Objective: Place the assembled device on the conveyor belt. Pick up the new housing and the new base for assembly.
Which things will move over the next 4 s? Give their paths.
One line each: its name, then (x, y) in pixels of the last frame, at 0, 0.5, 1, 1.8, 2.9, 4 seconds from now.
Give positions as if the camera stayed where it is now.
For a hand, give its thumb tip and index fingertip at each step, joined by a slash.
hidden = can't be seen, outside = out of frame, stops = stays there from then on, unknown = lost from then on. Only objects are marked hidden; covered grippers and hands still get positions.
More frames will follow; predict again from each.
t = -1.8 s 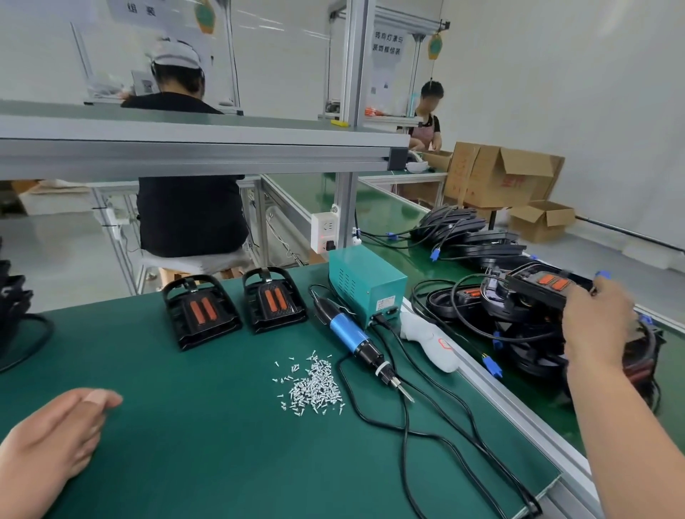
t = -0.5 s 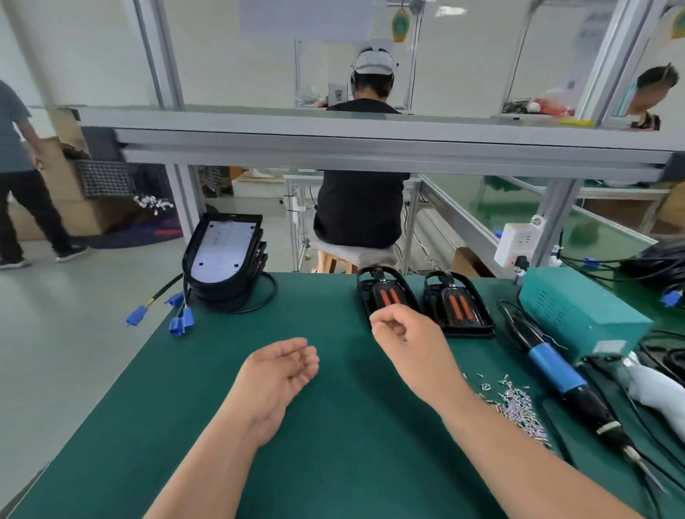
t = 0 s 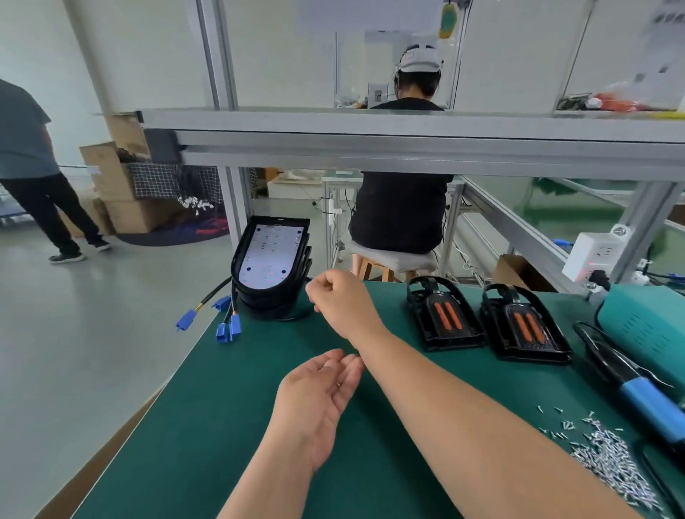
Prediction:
black base with white LED board and cable: (271, 255) (277, 257) (304, 245) (370, 361) (434, 477) (444, 475)
black housing with orange strips: (524, 324) (524, 324) (524, 324) (524, 324) (520, 324) (511, 334)
left hand: (335, 364)/(344, 356) (332, 368)/(337, 353) (318, 359)/(330, 346) (335, 346)/(319, 383) (426, 440)/(403, 423) (401, 413)/(415, 423)
right hand: (315, 288)/(317, 301) (290, 260)/(307, 272) (320, 270)/(330, 284) (415, 364)/(409, 396) (528, 346)/(550, 329) (564, 407)/(531, 338)

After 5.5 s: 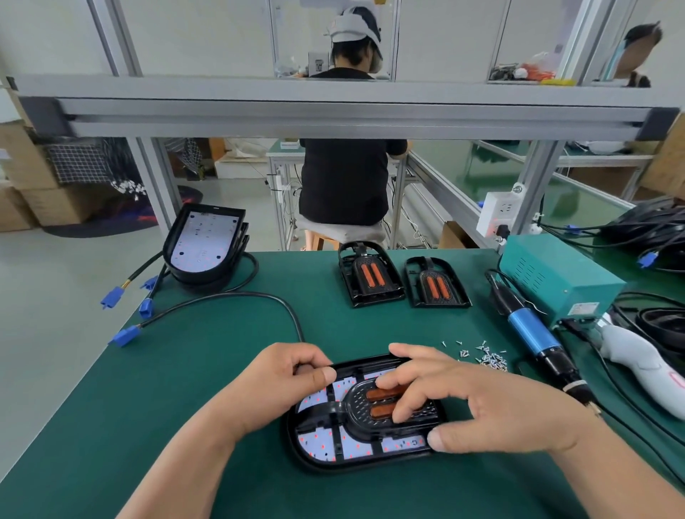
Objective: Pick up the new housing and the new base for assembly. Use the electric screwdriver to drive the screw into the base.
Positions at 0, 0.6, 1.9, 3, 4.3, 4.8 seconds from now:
black base with white LED board and cable: (366, 415) (389, 434) stops
black housing with orange strips: (375, 407) (377, 416) (401, 427) stops
blue and black electric screwdriver: (533, 333) (533, 333) (538, 326) (564, 295) (474, 299) (465, 300)
left hand: (335, 371)/(332, 380) (298, 357)/(321, 354) (308, 336)/(316, 338) (327, 346)/(331, 336) (361, 360)/(366, 374) (364, 362)/(361, 379)
right hand: (431, 440)/(396, 421) (419, 416)/(391, 358) (532, 338)/(552, 309) (549, 256)/(549, 264) (466, 263)/(468, 267) (448, 271)/(456, 273)

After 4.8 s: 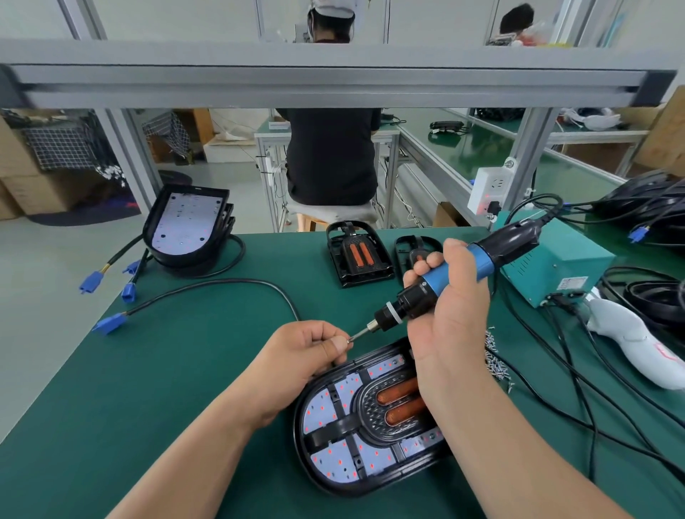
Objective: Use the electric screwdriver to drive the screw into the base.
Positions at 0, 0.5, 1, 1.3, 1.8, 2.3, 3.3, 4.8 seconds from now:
black housing with orange strips: (381, 411) (381, 411) (369, 414) (368, 415) (378, 411) stops
blue and black electric screwdriver: (452, 275) (457, 279) (432, 286) (423, 288) (402, 294) (382, 293) (444, 290) (454, 281)
small silver screw: (350, 340) (350, 346) (343, 385) (338, 387) (330, 393) hidden hidden hidden
left hand: (350, 340)/(348, 358) (330, 336)/(346, 352) (320, 387)/(323, 395) (320, 387)/(319, 397) (321, 384)/(315, 399) (321, 384)/(313, 400) (312, 357)/(334, 353) (332, 353)/(345, 344)
right hand: (434, 246)/(443, 248) (447, 244)/(449, 254) (409, 261)/(410, 249) (398, 265)/(400, 249) (362, 286)/(364, 268) (340, 297)/(344, 279) (430, 262)/(421, 243) (444, 250)/(445, 241)

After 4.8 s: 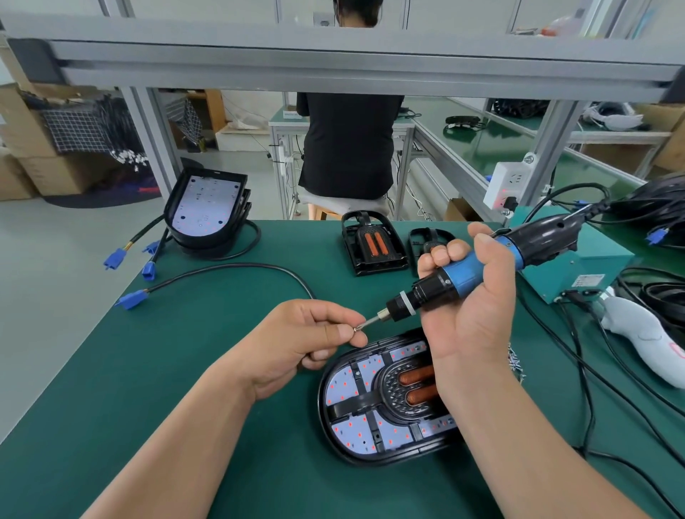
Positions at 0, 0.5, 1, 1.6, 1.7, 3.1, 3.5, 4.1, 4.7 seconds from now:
blue and black electric screwdriver: (473, 270) (465, 264) (468, 263) (478, 268) (477, 267) (436, 295) (432, 299) (423, 311) (475, 275)
small silver screw: (356, 329) (358, 326) (356, 327) (360, 340) (361, 350) (376, 422) (375, 424) (374, 428) (373, 434)
left hand: (349, 336)/(361, 327) (349, 333)/(358, 317) (347, 331)/(361, 314) (347, 347)/(353, 341) (349, 356)/(353, 350) (349, 347)/(352, 354) (350, 346)/(352, 352) (351, 348)/(348, 363) (318, 342)/(340, 315)
right hand: (465, 239)/(465, 231) (462, 228)/(459, 238) (461, 228)/(461, 225) (474, 231)/(467, 235) (470, 234)/(463, 232) (400, 294)/(388, 268) (398, 297)/(383, 280) (380, 330)/(362, 294) (458, 253)/(451, 236)

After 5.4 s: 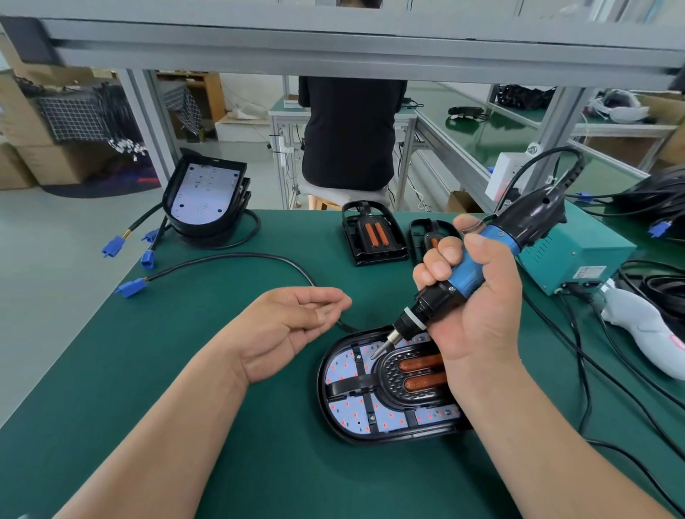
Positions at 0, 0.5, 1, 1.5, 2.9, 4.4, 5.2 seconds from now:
blue and black electric screwdriver: (477, 265) (477, 265) (484, 266) (493, 258) (486, 257) (555, 241) (534, 244)
small silver screw: hidden hidden hidden (363, 316) (367, 313) (440, 326) (437, 329)
left hand: (323, 324)/(339, 301) (330, 295)/(335, 300) (331, 305)/(348, 303) (357, 321)/(363, 309) (363, 318)/(366, 302) (362, 326)/(373, 324) (362, 327)/(374, 325)
right hand: (457, 240)/(454, 227) (457, 241)/(455, 228) (468, 240)/(466, 229) (491, 221)/(485, 221) (492, 217)/(479, 230) (532, 214)/(534, 199) (510, 220)/(509, 206)

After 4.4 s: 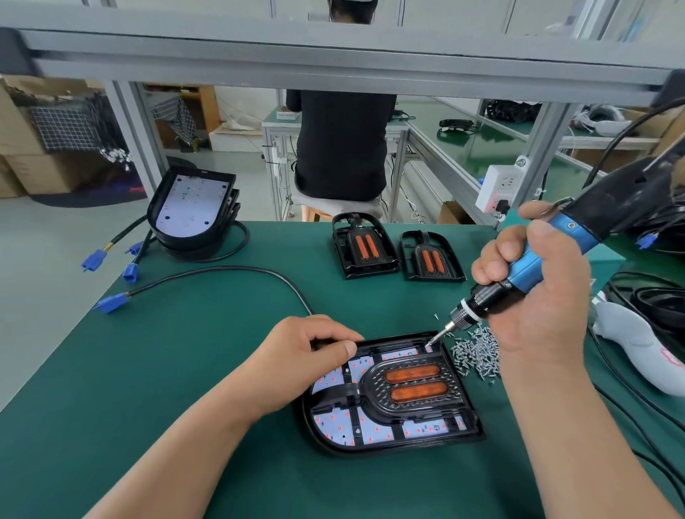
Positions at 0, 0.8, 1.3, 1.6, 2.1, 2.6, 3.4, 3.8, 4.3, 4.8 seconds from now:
blue and black electric screwdriver: (544, 258) (522, 261) (508, 260) (504, 261) (513, 266) (567, 281) (577, 288) (574, 287) (562, 283) (514, 275)
small silver screw: (358, 432) (358, 431) (359, 424) (358, 426) (359, 427) (358, 440) (356, 447) stops
small silver screw: hidden hidden hidden hidden hidden hidden hidden (440, 334) (431, 318) (404, 316)
left hand: (350, 343)/(362, 341) (350, 344)/(363, 343) (347, 347)/(359, 347) (347, 347)/(359, 349) (350, 347)/(362, 350) (361, 342)/(367, 341) (431, 326)/(438, 318) (434, 329)/(438, 329) (426, 316)/(425, 322) (395, 316)/(398, 325)
right hand: (520, 230)/(522, 215) (498, 236)/(497, 222) (479, 237)/(487, 234) (472, 240)/(484, 239) (489, 241)/(484, 225) (567, 245)/(561, 239) (577, 252)/(574, 257) (570, 254)/(572, 261) (564, 249)/(562, 258) (516, 239)/(509, 246)

